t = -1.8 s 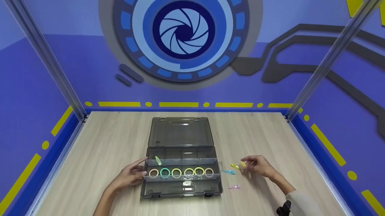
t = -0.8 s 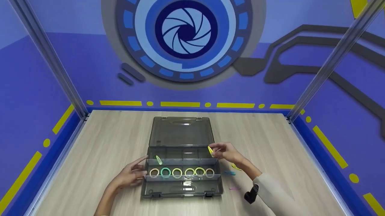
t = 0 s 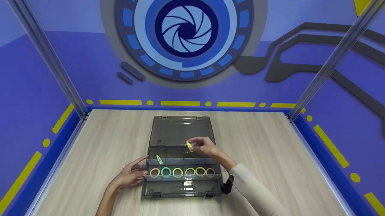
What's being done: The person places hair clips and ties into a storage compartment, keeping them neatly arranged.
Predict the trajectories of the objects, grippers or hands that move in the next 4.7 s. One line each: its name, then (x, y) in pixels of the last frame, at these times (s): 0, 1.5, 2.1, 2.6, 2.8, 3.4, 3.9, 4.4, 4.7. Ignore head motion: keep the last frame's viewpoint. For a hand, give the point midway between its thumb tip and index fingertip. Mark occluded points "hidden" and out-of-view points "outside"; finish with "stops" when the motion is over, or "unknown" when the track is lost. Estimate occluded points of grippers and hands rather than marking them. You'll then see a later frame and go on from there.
yellow snap hair clip: (189, 146) (170, 157) stops
right hand: (192, 148) (175, 158) (175, 158) (175, 158) (178, 158) (187, 153) (205, 154) (225, 154) (235, 161)

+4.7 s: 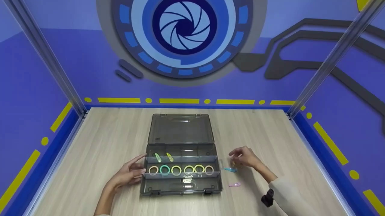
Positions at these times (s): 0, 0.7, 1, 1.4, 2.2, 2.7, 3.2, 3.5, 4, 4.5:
yellow snap hair clip: (236, 164) (237, 164) (236, 164) (235, 165) (235, 162) (235, 161) (237, 163) (238, 160) (236, 154) (225, 144)
right hand: (234, 159) (240, 165) (238, 165) (237, 166) (238, 163) (237, 162) (237, 163) (238, 161) (238, 156) (227, 146)

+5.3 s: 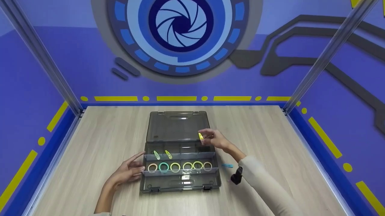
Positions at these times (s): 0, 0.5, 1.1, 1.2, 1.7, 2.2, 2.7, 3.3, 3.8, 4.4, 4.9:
yellow snap hair clip: (201, 137) (191, 140) (183, 145) (182, 146) (178, 151) stops
right hand: (203, 139) (192, 142) (184, 146) (184, 146) (181, 152) (182, 153) (183, 152) (187, 146) (206, 146) (228, 154) (236, 162)

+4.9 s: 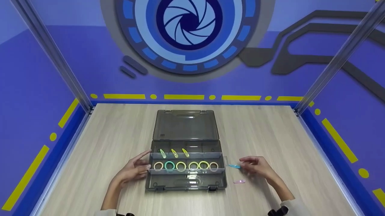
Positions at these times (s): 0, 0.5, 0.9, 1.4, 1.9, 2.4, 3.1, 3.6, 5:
blue snap hair clip: (234, 166) (234, 166) (234, 167) (237, 166) (242, 159) (243, 150) (229, 140) (215, 138) (198, 147)
right hand: (243, 164) (236, 169) (236, 170) (238, 167) (242, 159) (245, 150) (231, 140) (218, 139) (201, 148)

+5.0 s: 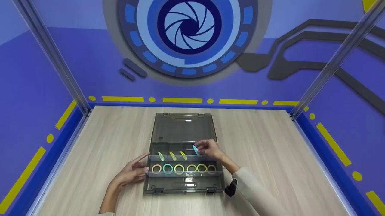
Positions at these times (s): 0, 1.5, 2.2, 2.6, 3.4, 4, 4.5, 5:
right hand: (199, 151) (197, 154) (210, 149) (224, 153) (236, 176) (237, 185) (238, 178) (239, 179)

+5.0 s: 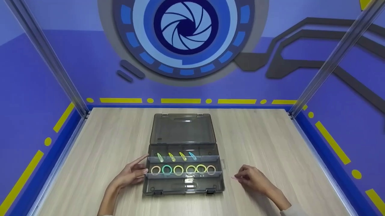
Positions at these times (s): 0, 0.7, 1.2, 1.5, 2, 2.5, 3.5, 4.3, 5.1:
pink snap hair clip: (236, 177) (237, 179) (237, 177) (235, 174) (235, 163) (230, 153) (213, 144) (208, 146) (204, 147)
right hand: (238, 179) (238, 181) (240, 178) (239, 174) (237, 164) (231, 154) (215, 145) (210, 148) (207, 149)

